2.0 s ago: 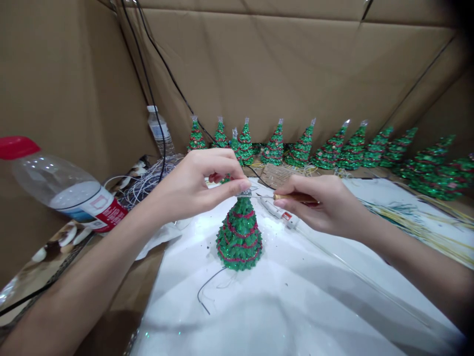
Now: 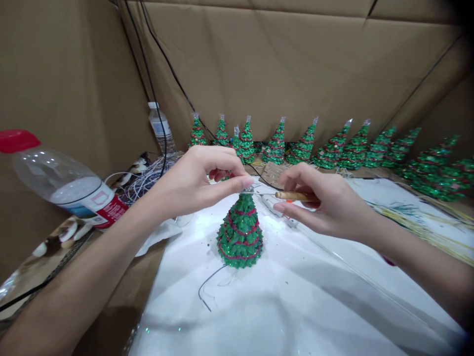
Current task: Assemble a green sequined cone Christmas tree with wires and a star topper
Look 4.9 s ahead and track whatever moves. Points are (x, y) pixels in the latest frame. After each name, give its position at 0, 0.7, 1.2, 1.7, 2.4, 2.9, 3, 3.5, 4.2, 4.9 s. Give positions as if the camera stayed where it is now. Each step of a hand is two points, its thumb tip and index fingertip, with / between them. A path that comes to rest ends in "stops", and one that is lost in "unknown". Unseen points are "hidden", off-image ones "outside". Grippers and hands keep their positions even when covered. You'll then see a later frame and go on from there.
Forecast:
green sequined tree with star topper: (241, 229) (240, 228) (239, 228) (237, 227) (234, 230) (233, 230) (233, 229) (232, 230) (231, 230) (228, 231)
wooden-handled awl: (279, 195) (275, 199) (282, 195) (277, 192) (278, 188) (273, 187) (269, 187) (272, 186) (264, 184) (271, 194)
right hand: (278, 202)/(285, 198) (279, 198)/(286, 208) (283, 202)/(290, 201) (287, 203)/(312, 214) (283, 193)/(290, 190) (282, 191)/(298, 191) (279, 194)/(308, 194) (276, 193)/(292, 188) (286, 191)/(292, 195) (286, 201)/(284, 199)

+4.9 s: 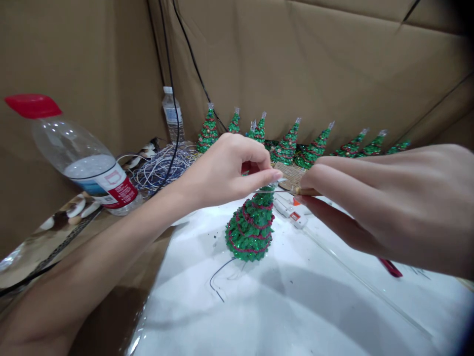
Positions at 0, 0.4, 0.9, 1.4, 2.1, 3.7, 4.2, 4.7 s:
green sequined tree with star topper: (252, 223) (251, 223) (253, 223) (258, 228) (258, 228) (264, 233) (264, 233) (260, 230)
wooden-handled awl: (300, 191) (300, 187) (303, 215) (365, 223) (358, 227) (354, 239) (355, 239) (359, 237)
left hand: (279, 174)/(262, 187) (280, 173)/(265, 188) (280, 175)/(263, 188) (286, 170)/(283, 184) (274, 183)/(283, 184) (293, 184)/(274, 181) (293, 181)/(273, 179) (274, 181)/(279, 178)
right hand: (317, 200)/(313, 197) (321, 197)/(320, 197) (316, 219)/(323, 221) (369, 224)/(365, 230) (364, 228)/(355, 232) (358, 245)/(350, 248) (359, 243)/(351, 246) (365, 238)/(355, 245)

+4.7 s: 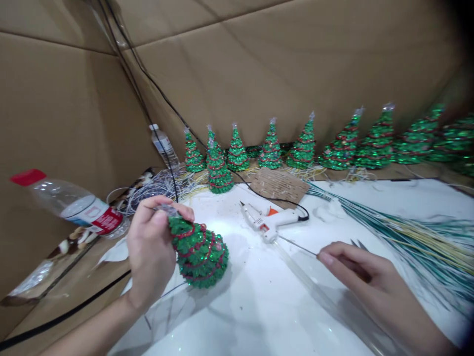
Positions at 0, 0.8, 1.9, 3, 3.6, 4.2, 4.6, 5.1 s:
green sequined tree with star topper: (198, 250) (194, 246) (179, 219) stops
wooden-handled awl: (319, 256) (320, 259) (301, 225) (259, 256) (254, 246) (234, 214) (238, 213) (239, 215)
white hot glue gun: (270, 222) (270, 222) (274, 222) (241, 250) (241, 257) (241, 258) (238, 259) (236, 260)
left hand: (169, 208)/(170, 204) (161, 204)/(178, 207) (150, 178)/(160, 186) (211, 291)/(222, 276) (206, 272)/(223, 267) (204, 272)/(225, 267) (205, 271)/(224, 263) (203, 265)/(224, 261)
right hand: (319, 258)/(320, 266) (318, 259)/(320, 269) (300, 228)/(292, 219) (258, 260)/(258, 243) (253, 256)/(254, 252) (236, 216)/(235, 219) (240, 215)/(240, 218) (241, 217)/(241, 218)

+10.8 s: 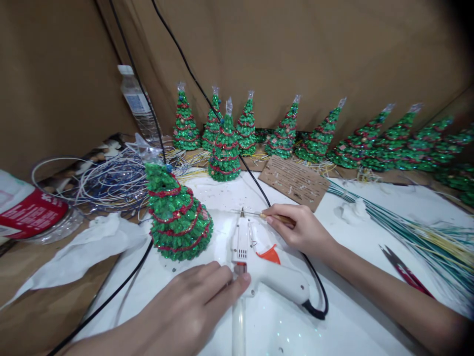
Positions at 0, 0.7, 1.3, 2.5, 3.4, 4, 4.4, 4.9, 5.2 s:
right hand: (268, 219)/(263, 220) (271, 220)/(264, 222) (271, 219)/(264, 222) (272, 219)/(268, 223) (274, 218)/(270, 223) stops

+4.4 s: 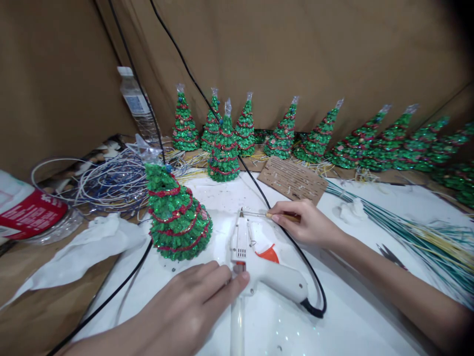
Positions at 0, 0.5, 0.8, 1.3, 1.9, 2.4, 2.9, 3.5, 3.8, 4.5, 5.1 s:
wooden-handled awl: (269, 215) (270, 216) (270, 216) (270, 216) (271, 216) (272, 215) (272, 215) (273, 213) (272, 213) (273, 212) (275, 201)
left hand: (225, 297)/(250, 279) (225, 296)/(249, 279) (227, 296)/(250, 278) (226, 297)/(250, 279) (225, 295)/(250, 278) (226, 296)/(249, 277) (225, 296)/(250, 277) (225, 295)/(249, 279) (225, 296)/(250, 279) (223, 294)/(251, 279) (206, 292)/(251, 280)
right hand: (274, 217)/(271, 222) (273, 217)/(273, 224) (273, 218)/(272, 223) (274, 218)/(274, 224) (273, 217)/(275, 224) (274, 217)/(275, 224) (276, 217)/(278, 224) (274, 213)/(277, 219) (274, 212)/(275, 219) (276, 206)/(288, 224) (273, 207)/(277, 211)

